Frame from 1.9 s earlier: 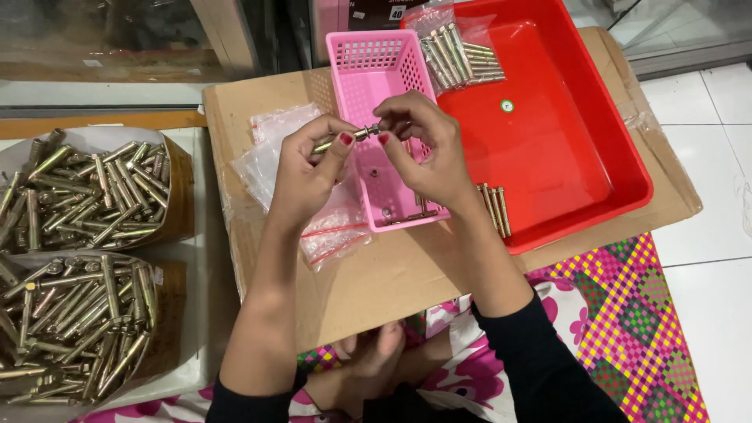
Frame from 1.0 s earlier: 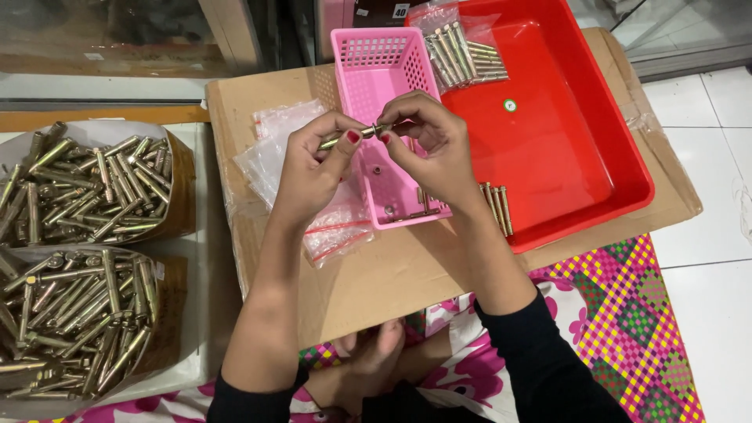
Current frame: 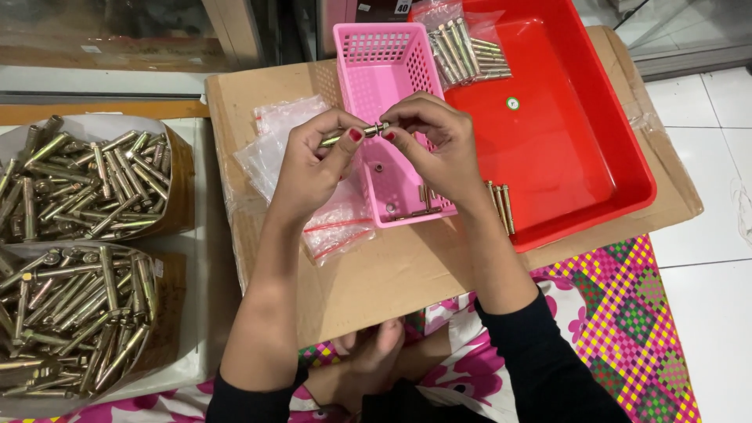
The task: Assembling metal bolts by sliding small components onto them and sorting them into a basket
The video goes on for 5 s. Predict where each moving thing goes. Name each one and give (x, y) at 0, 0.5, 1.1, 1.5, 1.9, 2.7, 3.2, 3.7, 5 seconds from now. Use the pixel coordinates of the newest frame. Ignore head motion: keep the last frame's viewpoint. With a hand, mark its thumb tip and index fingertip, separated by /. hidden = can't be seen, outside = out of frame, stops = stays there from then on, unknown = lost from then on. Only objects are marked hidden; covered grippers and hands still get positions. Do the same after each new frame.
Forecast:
right hand: (385, 126)/(383, 117) (384, 126)/(382, 115) (381, 131)/(380, 122) (387, 122)/(385, 141) (389, 123)/(389, 108) (385, 119)/(382, 118) (392, 115)/(384, 118) (403, 113)/(394, 121) (385, 118)/(388, 128)

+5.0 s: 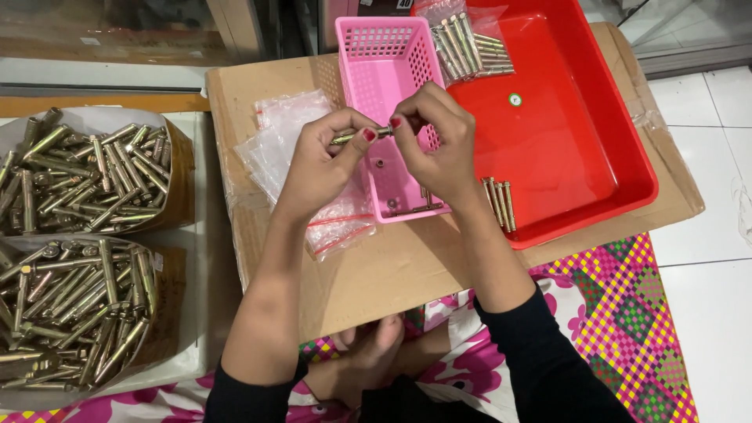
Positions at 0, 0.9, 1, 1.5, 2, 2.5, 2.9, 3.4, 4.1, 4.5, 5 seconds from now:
brass anchor bolt with nut: (361, 135) (363, 132) (363, 132) (360, 131) (360, 130) (360, 130) (359, 128) (366, 132) (535, 169) (560, 201) (519, 211)
left hand: (375, 124)/(387, 130) (373, 123)/(385, 131) (374, 123)/(385, 130) (371, 122)/(382, 127) (369, 121)/(380, 127) (368, 121)/(379, 127) (368, 120)/(378, 127) (377, 123)/(388, 128) (454, 166)/(459, 133) (507, 275)/(518, 258) (495, 267)/(512, 235)
right hand: (391, 111)/(393, 121) (393, 109)/(391, 125) (398, 106)/(396, 128) (389, 116)/(388, 121) (392, 112)/(390, 122) (392, 115)/(389, 118) (390, 116)/(384, 116) (400, 117)/(392, 124) (553, 154)/(547, 149) (563, 176)/(564, 176) (521, 179)/(525, 180)

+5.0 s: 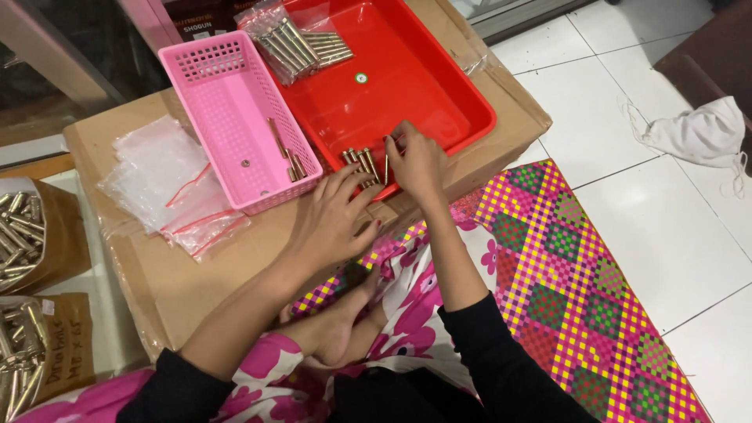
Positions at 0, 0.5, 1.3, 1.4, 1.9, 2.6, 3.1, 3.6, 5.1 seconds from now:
brass anchor bolt with nut: (387, 168) (377, 161) (371, 157) stops
threaded metal bolt rod: (277, 136) (277, 136) (277, 136) (277, 136) (277, 136) (242, 111) (212, 90) (177, 72) (208, 78)
left hand: (375, 222)/(378, 190) (373, 221)/(377, 188) (304, 167)/(313, 150) (275, 155)/(282, 137) (226, 110)/(239, 97) (192, 101)/(197, 71) (196, 91)/(209, 93) (155, 85)/(168, 77) (183, 86)/(201, 85)
right hand: (390, 142)/(396, 142) (386, 145)/(387, 144) (392, 143)/(382, 116) (392, 144)/(383, 117) (320, 131)/(303, 108) (264, 147)/(251, 120) (233, 87)/(229, 56) (249, 176)/(260, 184) (280, 159)/(271, 152)

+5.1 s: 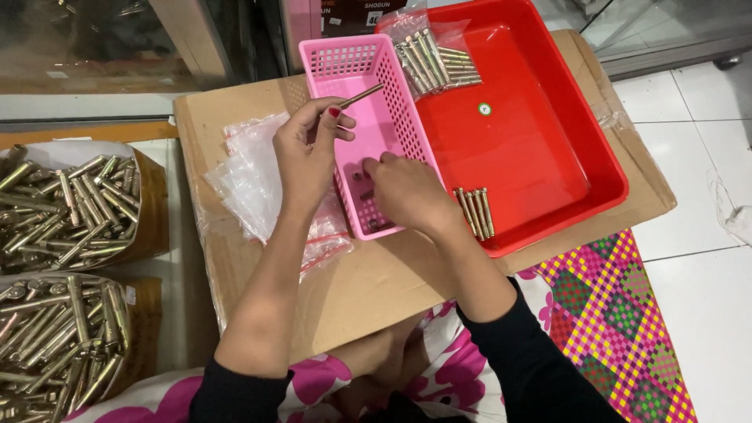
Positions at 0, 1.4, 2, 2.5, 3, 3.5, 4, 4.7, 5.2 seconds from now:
threaded metal bolt rod: (356, 98) (355, 97) (346, 95) (348, 100) (351, 103) (356, 107) (364, 108) (364, 108) (370, 114)
brass bolt sleeve: hidden hidden hidden hidden (408, 96) (410, 94) (413, 91) (387, 100) (366, 113)
left hand: (333, 103)/(348, 103) (334, 102)/(349, 103) (324, 101)/(338, 101) (326, 104)/(340, 103) (331, 108)/(341, 106) (336, 111)/(347, 109) (344, 113)/(355, 111) (345, 110)/(355, 83) (345, 114)/(356, 88)
right hand: (386, 185)/(373, 173) (366, 215)/(377, 212) (359, 220)/(355, 209) (353, 202)/(338, 155) (405, 109)/(397, 81) (421, 104)/(401, 71) (418, 92)/(429, 75) (388, 110)/(403, 87) (380, 109)/(369, 102)

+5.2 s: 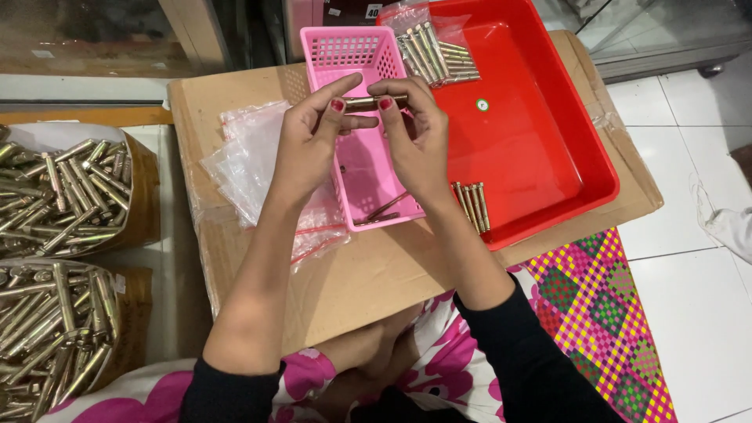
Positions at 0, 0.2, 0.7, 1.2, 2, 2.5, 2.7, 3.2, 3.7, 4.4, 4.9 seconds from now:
threaded metal bolt rod: (370, 103) (364, 95) (341, 84) (341, 87) (342, 89) (343, 89) (345, 90) (346, 94) stops
brass bolt sleeve: (365, 103) (353, 98) (328, 88) (328, 92) (330, 94) (331, 93) (332, 95) (335, 98) stops
threaded metal bolt rod: (388, 206) (388, 206) (388, 206) (388, 206) (388, 206) (388, 206) (388, 206) hidden hidden (357, 178) (389, 196)
left hand: (344, 104)/(356, 79) (340, 100)/(356, 85) (314, 104)/(329, 77) (315, 99)/(328, 81) (314, 101)/(330, 80) (314, 103)/(331, 81) (317, 103)/(332, 83) (318, 105)/(335, 88) stops
right hand: (380, 100)/(369, 92) (392, 96)/(388, 73) (365, 176)/(343, 162) (367, 198)/(361, 174) (367, 211)/(356, 219) (367, 211)/(358, 221) (377, 183)/(369, 192) (372, 190)/(369, 188) (370, 182)/(365, 166) (380, 170)/(372, 174) (370, 215)/(378, 222)

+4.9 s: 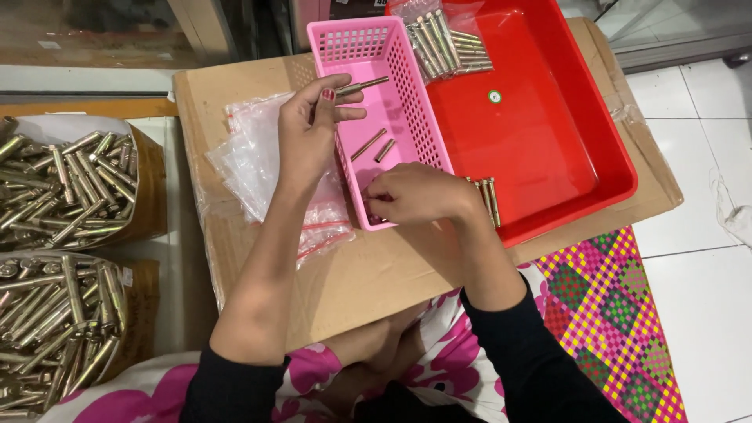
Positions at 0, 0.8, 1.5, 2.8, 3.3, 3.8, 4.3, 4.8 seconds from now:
threaded metal bolt rod: (358, 86) (358, 87) (359, 87) (375, 83) (390, 92) (384, 88) (384, 92) (350, 83)
brass bolt sleeve: (348, 89) (346, 90) (347, 90) (359, 87) (372, 94) (366, 92) (369, 97) hidden
brass bolt sleeve: hidden hidden hidden (430, 81) (437, 77) (421, 78) (395, 88) (354, 79)
left hand: (332, 95)/(347, 78) (330, 97)/(348, 79) (330, 97)/(348, 79) (344, 86)/(359, 73) (357, 93)/(375, 81) (350, 90)/(367, 78) (366, 98)/(383, 88) (340, 88)/(359, 86)
right hand: (379, 208)/(387, 216) (385, 199)/(379, 210) (384, 212)/(382, 216) (438, 78)/(452, 63) (435, 74)/(448, 68) (425, 78)/(440, 66) (388, 99)/(411, 57) (410, 180)/(407, 131)

